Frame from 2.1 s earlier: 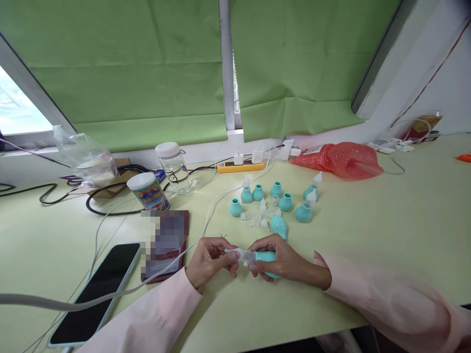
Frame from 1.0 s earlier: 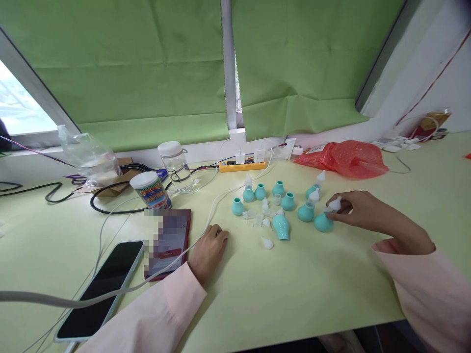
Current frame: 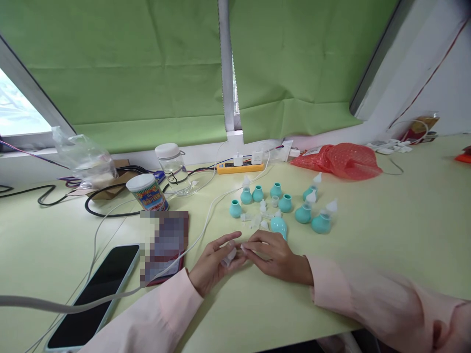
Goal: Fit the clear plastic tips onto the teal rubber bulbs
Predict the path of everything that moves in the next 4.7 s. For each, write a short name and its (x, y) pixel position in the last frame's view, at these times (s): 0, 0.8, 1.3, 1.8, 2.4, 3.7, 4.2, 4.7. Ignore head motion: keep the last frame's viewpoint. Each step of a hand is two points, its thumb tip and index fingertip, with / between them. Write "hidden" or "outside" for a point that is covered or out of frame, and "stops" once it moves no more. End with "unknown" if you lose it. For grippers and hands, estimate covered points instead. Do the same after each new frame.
teal rubber bulb: (235, 210) (235, 210) (235, 210) (235, 210) (236, 212) (239, 264) (242, 252) (241, 251)
clear plastic connector: (230, 257) (228, 259) (226, 257) (229, 246) (221, 265) hidden (225, 239) (225, 238)
left hand: (239, 243)/(242, 235) (238, 246)/(238, 230) (233, 242)/(233, 227) (230, 235)/(237, 237) (233, 237)/(237, 244) (235, 244)/(236, 239) (225, 235)/(227, 227) (230, 238)/(224, 223)
right hand: (247, 254)/(242, 253) (236, 260)/(230, 261) (233, 267)/(225, 256) (236, 243)/(234, 214) (239, 214)/(238, 205) (229, 270)/(229, 253) (233, 257)/(234, 252) (237, 255)/(233, 246)

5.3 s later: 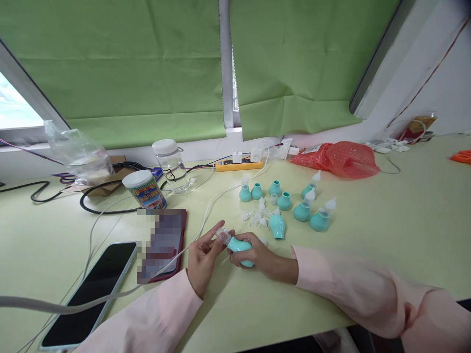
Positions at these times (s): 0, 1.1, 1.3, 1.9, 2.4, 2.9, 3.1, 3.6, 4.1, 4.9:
teal rubber bulb: (241, 251) (238, 244) (240, 245) (239, 241) (241, 248) (243, 252) (219, 247) (216, 260) (217, 264) (215, 256)
clear plastic connector: (224, 236) (220, 238) (222, 237) (221, 235) (221, 238) (225, 232) (212, 225) (226, 239) (231, 242) (227, 240)
translucent pointed tip: (263, 242) (263, 242) (263, 242) (263, 242) (263, 242) (263, 242) (263, 242) (263, 242) (263, 242) (235, 234)
left hand: (225, 235)/(224, 221) (227, 238)/(225, 228) (226, 238)/(226, 230) (225, 239)/(218, 226) (224, 240)/(220, 226) (228, 240)/(221, 217) (217, 231)/(214, 215) (232, 245)/(227, 236) (235, 245)/(228, 248) (233, 245)/(232, 240)
right hand: (233, 262)/(237, 256) (236, 256)/(240, 251) (233, 260)/(236, 253) (235, 255)/(236, 250) (237, 260)/(235, 254) (227, 254)/(225, 249) (242, 219)/(239, 211) (257, 221)/(252, 218) (247, 219)/(246, 214) (239, 231)/(237, 225)

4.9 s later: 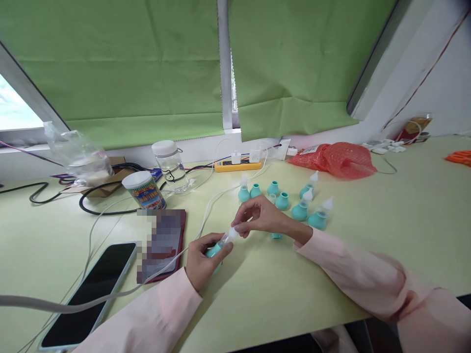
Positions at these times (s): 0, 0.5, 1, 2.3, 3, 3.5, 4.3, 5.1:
teal rubber bulb: (214, 256) (213, 253) (213, 257) (212, 255) (221, 220) (229, 203) stops
clear plastic connector: (226, 240) (225, 242) (226, 243) (226, 245) (227, 205) (229, 193) stops
translucent pointed tip: (233, 233) (232, 234) (231, 237) (231, 242) (231, 196) (230, 192) (229, 187) (229, 187)
clear plastic connector: hidden hidden hidden hidden hidden (247, 217) (247, 216) (226, 238)
left hand: (232, 245)/(231, 239) (232, 247)/(233, 241) (230, 249)/(233, 237) (233, 248)/(232, 256) (221, 234)/(210, 211) (221, 237)/(226, 230) (225, 241)/(232, 240) (230, 241)/(229, 233)
right hand: (237, 231)/(236, 225) (238, 239)/(231, 229) (235, 238)/(231, 230) (233, 243)/(234, 238) (227, 199)/(228, 199) (227, 188)/(230, 186) (251, 219)/(246, 217) (250, 223)/(248, 225)

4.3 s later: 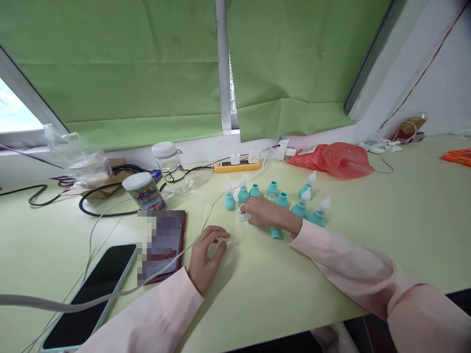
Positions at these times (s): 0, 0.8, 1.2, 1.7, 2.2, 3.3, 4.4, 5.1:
teal rubber bulb: (282, 200) (282, 200) (282, 200) (282, 200) (282, 200) (282, 200) (281, 202) (240, 245)
clear plastic connector: (247, 216) (226, 238) (227, 239) (228, 237) (227, 235) (221, 234) (227, 236) (224, 232)
left hand: (225, 241)/(233, 239) (230, 240)/(229, 233) (231, 242)/(230, 234) (232, 240)/(230, 231) (230, 239)/(229, 231) (224, 233)/(224, 228) stops
right hand: (250, 218)/(246, 217) (250, 223)/(248, 225) (247, 222)/(244, 226) (235, 235)/(229, 234) (233, 233)/(227, 232) (225, 236)/(223, 230) (283, 199)/(279, 191) (236, 249)/(235, 240)

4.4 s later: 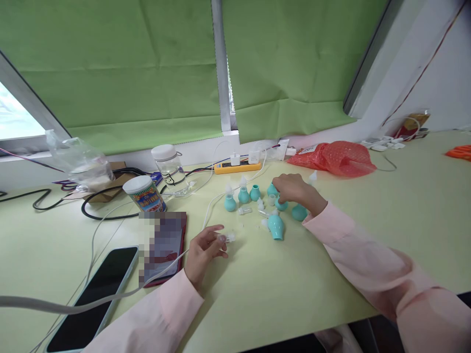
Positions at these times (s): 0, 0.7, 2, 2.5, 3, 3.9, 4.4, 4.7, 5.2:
teal rubber bulb: (281, 203) (240, 247) (253, 253) (259, 260) (261, 261) (222, 263) (219, 258) (222, 263) (217, 257)
clear plastic connector: (227, 238) (224, 235) (240, 254) (247, 266) (247, 264) (229, 237) (234, 248) (236, 253) (230, 244)
translucent pointed tip: (265, 224) (265, 224) (265, 224) (265, 224) (265, 224) (263, 222) (242, 242) (243, 250) (238, 238)
left hand: (225, 238)/(226, 231) (225, 239)/(225, 232) (239, 263)/(246, 252) (242, 276)/(256, 261) (240, 275)/(253, 261) (229, 236)/(234, 236) (239, 253)/(241, 259) (240, 259)/(243, 257) (234, 254)/(235, 237)
right hand: (283, 200)/(279, 192) (236, 252)/(235, 242) (254, 269)/(259, 263) (264, 284)/(263, 277) (259, 285)/(253, 276) (261, 223)/(262, 221) (248, 252)/(243, 241) (248, 258)/(245, 255) (240, 246)/(235, 233)

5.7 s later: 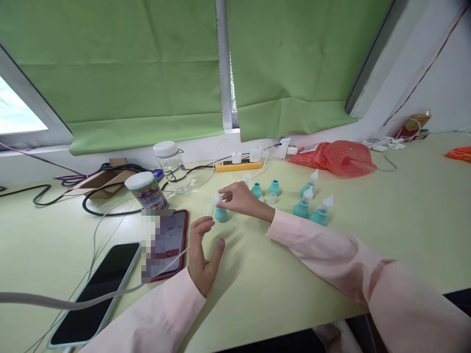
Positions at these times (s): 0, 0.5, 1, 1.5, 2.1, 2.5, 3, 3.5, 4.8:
teal rubber bulb: (278, 220) (278, 220) (278, 220) (278, 220) (278, 220) (278, 220) (278, 220) (278, 220) (253, 221)
clear plastic connector: (245, 209) (244, 210) (229, 239) stops
left hand: (221, 240)/(216, 225) (231, 246)/(235, 242) (237, 243)/(230, 233) (238, 247)/(233, 237) (238, 247)/(233, 237) (237, 246)/(233, 238) (239, 245)/(239, 235) (239, 246)/(236, 236) (237, 244)/(233, 235)
right hand: (218, 204)/(218, 195) (248, 211)/(245, 210) (247, 235)/(240, 223) (245, 233)/(239, 236) (242, 239)/(232, 243) (240, 247)/(232, 246) (253, 199)/(255, 197) (263, 204)/(260, 203) (251, 230)/(249, 211)

